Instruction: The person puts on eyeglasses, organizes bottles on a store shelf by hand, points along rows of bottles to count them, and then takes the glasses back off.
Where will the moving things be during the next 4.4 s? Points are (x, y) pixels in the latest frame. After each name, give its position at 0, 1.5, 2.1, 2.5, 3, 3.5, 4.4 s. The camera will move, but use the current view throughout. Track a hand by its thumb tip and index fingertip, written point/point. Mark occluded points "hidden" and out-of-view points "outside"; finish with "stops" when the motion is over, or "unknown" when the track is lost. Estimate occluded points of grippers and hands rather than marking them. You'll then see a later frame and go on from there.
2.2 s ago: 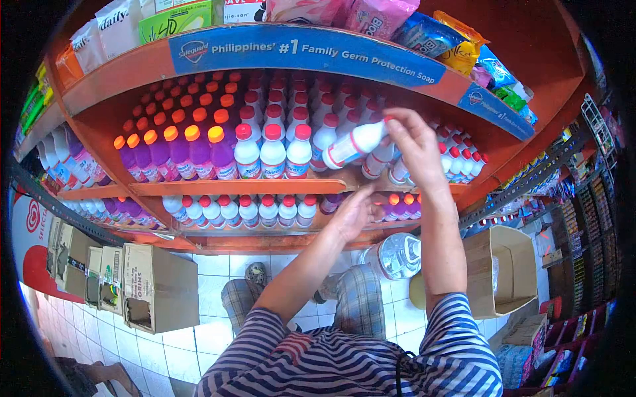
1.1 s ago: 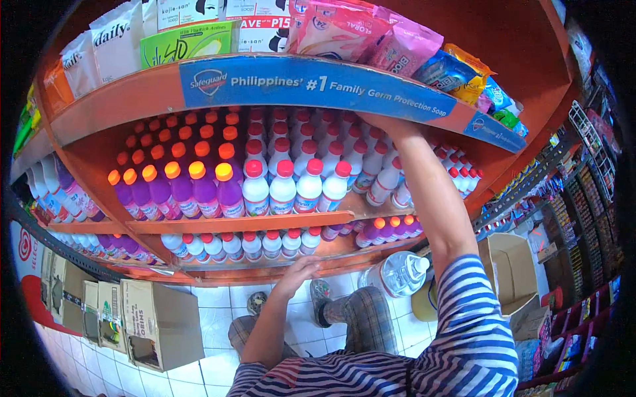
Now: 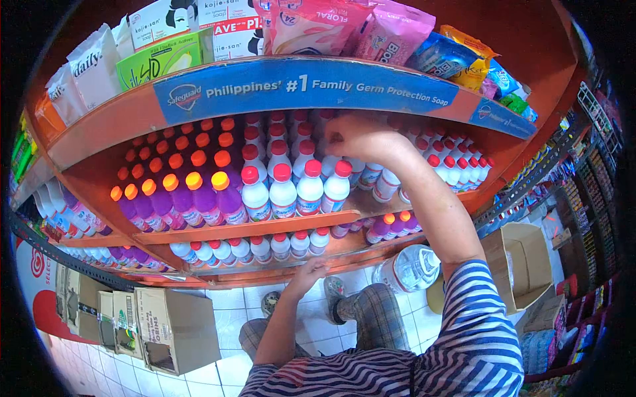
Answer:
left hand: (327, 269)/(326, 261) (333, 277)/(327, 264) (335, 280)/(331, 269) (335, 279)/(331, 267) (333, 279)/(328, 265) (334, 281)/(328, 267) (335, 283)/(328, 269)
right hand: (331, 154)/(331, 140) (402, 174)/(404, 157) (416, 158)/(424, 140) (346, 82)/(347, 70) (342, 73)/(344, 62) (426, 96)/(424, 85) (368, 174)/(368, 149)

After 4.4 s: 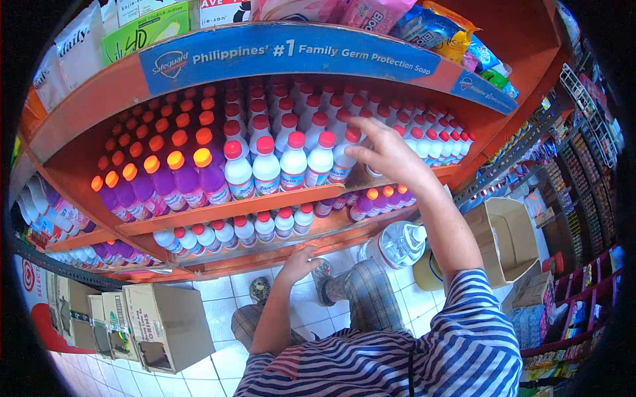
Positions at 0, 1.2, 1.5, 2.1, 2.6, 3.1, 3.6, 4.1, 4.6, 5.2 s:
white bleach bottle with red cap, green label: hidden hidden (403, 115) (369, 157) stops
left hand: (323, 262)/(315, 248) (321, 263)/(314, 249) (323, 266)/(314, 251) (321, 266)/(314, 254) (320, 270)/(314, 256) (295, 286)/(291, 275) (289, 282)/(284, 275) (288, 284)/(284, 277) (283, 289)/(277, 282) (282, 292)/(276, 284)
right hand: (352, 143)/(351, 119) (386, 58)/(383, 57) (442, 104)/(434, 98) (379, 146)/(378, 128) (414, 168)/(423, 136) (364, 205)/(378, 174) (356, 211)/(365, 177) stops

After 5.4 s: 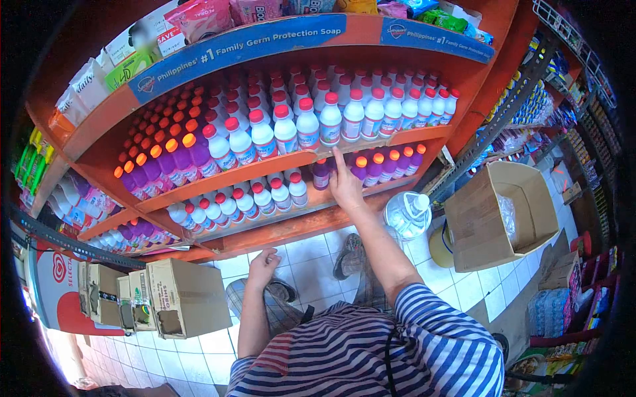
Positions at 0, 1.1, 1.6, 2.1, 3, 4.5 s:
left hand: (279, 259)/(275, 251) (283, 259)/(262, 233) (285, 262)/(268, 238) (284, 266)/(273, 248) (288, 272)/(280, 257) (290, 271)/(283, 257)
right hand: (333, 174)/(338, 147) (337, 177)/(341, 148) (337, 175)/(341, 147) (335, 174)/(341, 147) (340, 176)/(340, 149) (340, 138)/(337, 126)

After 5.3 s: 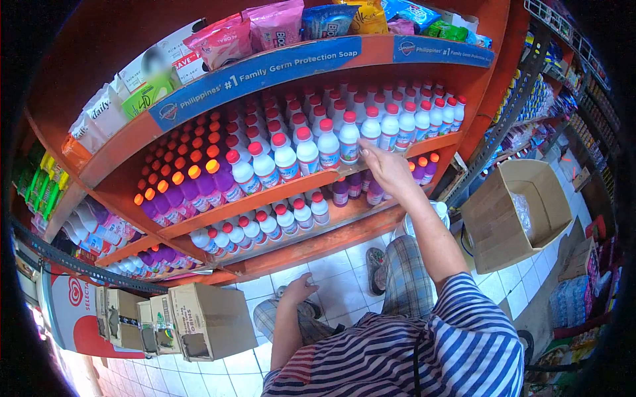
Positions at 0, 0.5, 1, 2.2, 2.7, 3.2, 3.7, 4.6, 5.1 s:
right hand: (367, 152)/(362, 141) (359, 156)/(354, 144) (362, 153)/(358, 143) (361, 159)/(359, 152) (357, 174)/(359, 174) (355, 132)/(349, 121) (339, 60)/(346, 55) (393, 255)/(392, 245) (370, 243)/(374, 239)

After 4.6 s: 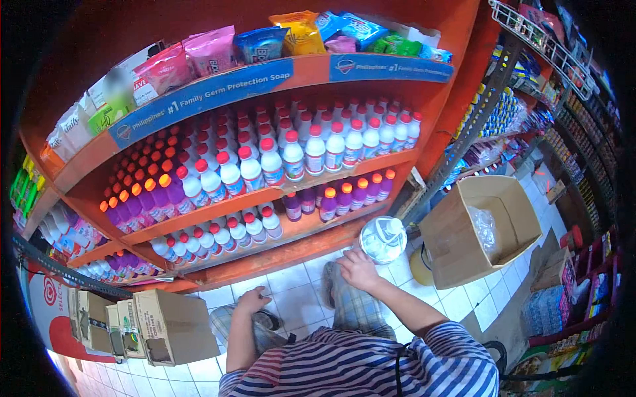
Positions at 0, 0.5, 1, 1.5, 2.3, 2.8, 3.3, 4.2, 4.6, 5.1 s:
right hand: (341, 271)/(340, 261) (320, 258)/(326, 254) (334, 257)/(335, 251) (331, 250)/(336, 247) (330, 247)/(335, 246) (332, 243)/(334, 245) (331, 242)/(334, 243) (329, 240)/(335, 244) (334, 239)/(341, 241) (340, 241)/(344, 242)

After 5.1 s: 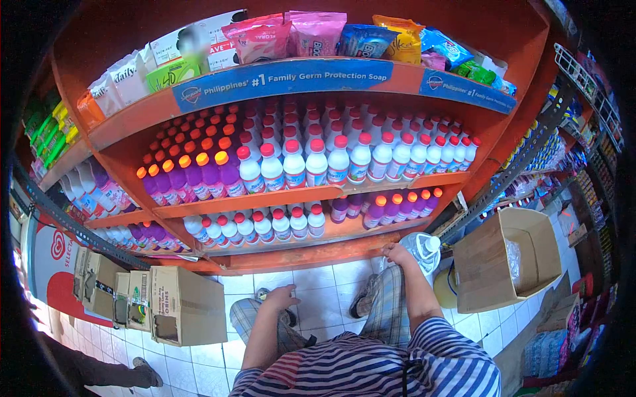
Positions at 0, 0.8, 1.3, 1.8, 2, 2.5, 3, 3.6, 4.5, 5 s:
left hand: (299, 303)/(294, 286) (298, 303)/(292, 286) (300, 303)/(294, 287) (302, 304)/(296, 288) (303, 303)/(297, 287) (304, 303)/(298, 287) (301, 304)/(295, 288) (299, 302)/(292, 287) (298, 288)/(282, 257) (300, 306)/(292, 284)
right hand: (379, 250)/(381, 252) (368, 251)/(370, 251) (387, 257)/(390, 257) (405, 262)/(407, 262) (409, 264)/(411, 265) (412, 266)/(413, 265) (386, 252)/(386, 252) (361, 255)/(363, 256) (379, 270)/(379, 263) (368, 267)/(372, 262)

